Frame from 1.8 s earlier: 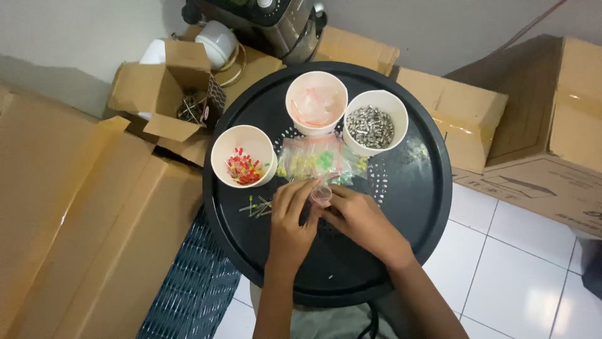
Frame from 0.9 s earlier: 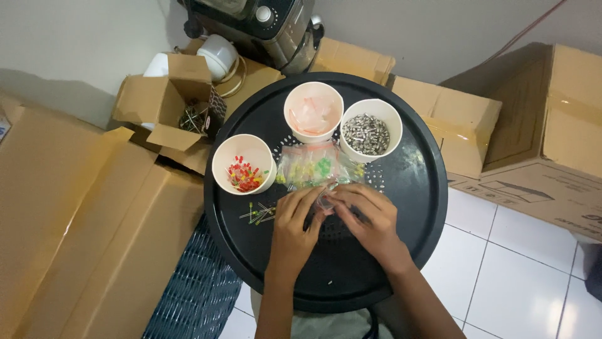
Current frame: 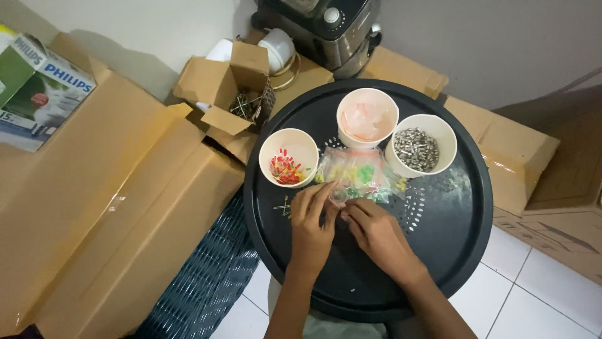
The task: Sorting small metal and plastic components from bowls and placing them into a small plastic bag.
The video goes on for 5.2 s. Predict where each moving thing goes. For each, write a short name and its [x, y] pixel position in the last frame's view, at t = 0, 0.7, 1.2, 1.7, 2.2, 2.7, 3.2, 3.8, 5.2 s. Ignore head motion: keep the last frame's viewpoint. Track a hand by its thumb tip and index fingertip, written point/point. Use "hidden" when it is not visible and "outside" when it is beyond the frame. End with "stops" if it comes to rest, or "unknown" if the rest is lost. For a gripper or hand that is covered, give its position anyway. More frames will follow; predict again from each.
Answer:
small clear zip bag with red LEDs: [339, 197] [345, 199] [338, 197] [353, 204] [364, 212] [372, 208] [371, 213] [378, 214] [393, 215]
left hand: [343, 203]/[337, 180] [340, 203]/[342, 186] [343, 204]/[338, 184] [354, 210]/[352, 187] [355, 218]/[352, 184] [368, 218]/[368, 195] [363, 209]/[365, 206] [370, 213]/[370, 210] [381, 213]/[380, 211]
right hand: [343, 217]/[343, 216] [357, 196]/[360, 188] [339, 216]/[339, 212] [375, 195]/[383, 192] [369, 215]/[371, 197] [384, 204]/[382, 204] [376, 211]/[375, 206] [383, 215]/[384, 213] [403, 220]/[399, 213]

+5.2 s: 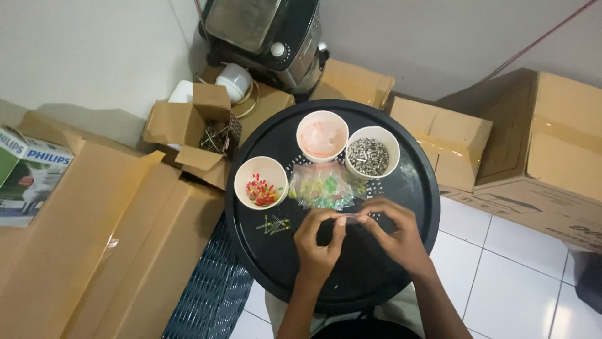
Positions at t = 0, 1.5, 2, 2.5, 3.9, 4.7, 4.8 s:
small clear zip bag with red LEDs: [352, 218] [322, 165] stops
white paper cup of red and yellow LEDs: [261, 183] [261, 183] [261, 183] [263, 170] [260, 183] stops
left hand: [341, 219]/[341, 218] [317, 176]/[320, 160] [239, 202]/[232, 190] [242, 215]/[240, 199] [246, 226]/[243, 209] stops
right hand: [361, 220]/[357, 215] [333, 173]/[329, 163] [281, 180]/[281, 157] [282, 175]/[269, 153] [280, 196]/[267, 177] stops

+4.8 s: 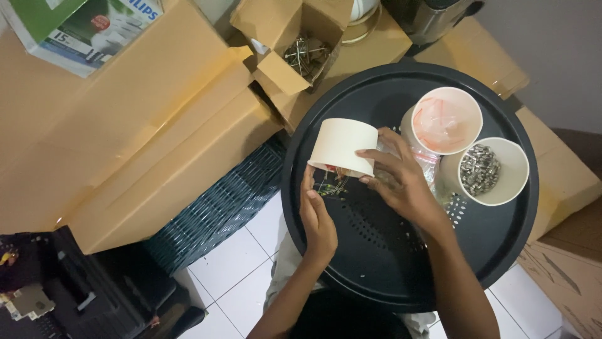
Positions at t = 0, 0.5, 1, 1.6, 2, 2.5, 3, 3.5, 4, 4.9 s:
white paper cup of red and yellow LEDs: [343, 149] [343, 150] [344, 148] [342, 135] [341, 136] [343, 141] stops
left hand: [308, 193]/[307, 166] [310, 190]/[307, 165] [307, 187]/[308, 161] [310, 160]/[308, 134] [313, 163]/[307, 138] [325, 200]/[332, 188] [325, 207]/[332, 193] [324, 210]/[329, 193] [335, 199]/[336, 195] [402, 229]/[406, 226]
right hand: [363, 179]/[360, 154] [363, 182]/[361, 153] [366, 163]/[367, 130] [353, 150]/[357, 155] [356, 149]/[359, 150] [348, 194]/[344, 193] [344, 190]/[344, 189] [349, 186]/[342, 183] [341, 204]/[339, 196] [423, 237]/[422, 230]

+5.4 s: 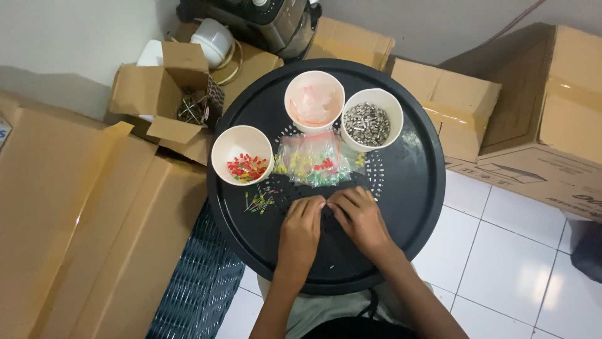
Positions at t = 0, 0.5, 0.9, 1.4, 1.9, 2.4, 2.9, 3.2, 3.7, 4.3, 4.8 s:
left hand: [321, 207]/[325, 200] [321, 209]/[323, 200] [320, 208]/[321, 202] [264, 206]/[263, 197] [248, 229]/[247, 205] [240, 213]/[247, 201] [286, 200]/[288, 196] [321, 197]/[322, 192] [323, 199]/[324, 192] [317, 207]/[320, 200] [314, 211]/[317, 203]
right hand: [332, 205]/[329, 202] [330, 204]/[329, 200] [330, 205]/[328, 203] [285, 198]/[282, 192] [273, 202]/[269, 200] [256, 199]/[251, 195] [302, 199]/[300, 194] [343, 195]/[344, 194] [338, 195]/[339, 190] [335, 207]/[332, 203] [334, 206]/[335, 204]

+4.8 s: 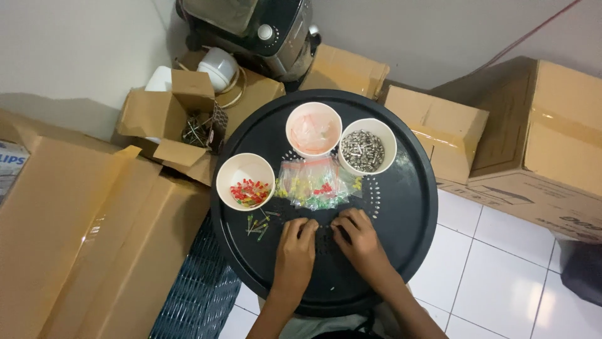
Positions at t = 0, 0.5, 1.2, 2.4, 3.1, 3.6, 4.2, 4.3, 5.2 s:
left hand: [313, 231]/[317, 223] [316, 231]/[319, 225] [262, 226]/[262, 212] [250, 237]/[248, 221] [265, 227]/[266, 221] [334, 217]/[334, 213] [314, 230]/[316, 221] stops
right hand: [332, 227]/[333, 225] [332, 228]/[333, 224] [277, 224]/[273, 220] [275, 220]/[269, 209] [277, 219]/[276, 214] [340, 218]/[338, 214] [347, 225]/[345, 221] [344, 225]/[342, 222] [342, 224]/[342, 226]

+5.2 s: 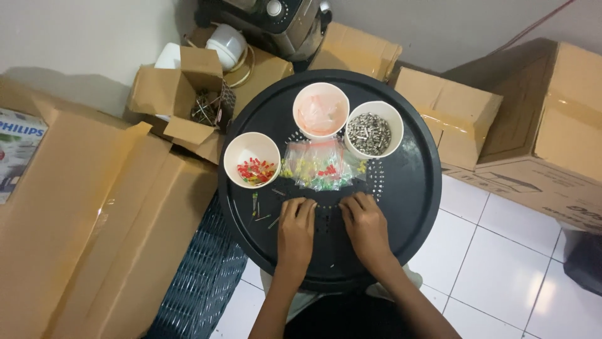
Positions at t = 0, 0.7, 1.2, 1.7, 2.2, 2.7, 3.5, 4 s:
bunch of loose wire-legged LEDs: [261, 207] hidden hidden hidden [254, 213] [256, 214] [253, 217] [256, 212]
left hand: [314, 205]/[315, 203] [256, 210]/[247, 193] [258, 219]/[241, 195] [252, 234]/[244, 202] [251, 224]/[246, 203] [244, 216]/[248, 205] [246, 221]/[246, 206] [253, 230]/[247, 205]
right hand: [342, 205]/[342, 206] [275, 208]/[263, 201] [270, 210]/[247, 198] [277, 212]/[258, 203] [264, 202]/[257, 204] [265, 199]/[260, 201] [268, 212]/[264, 214] [270, 210]/[270, 208]

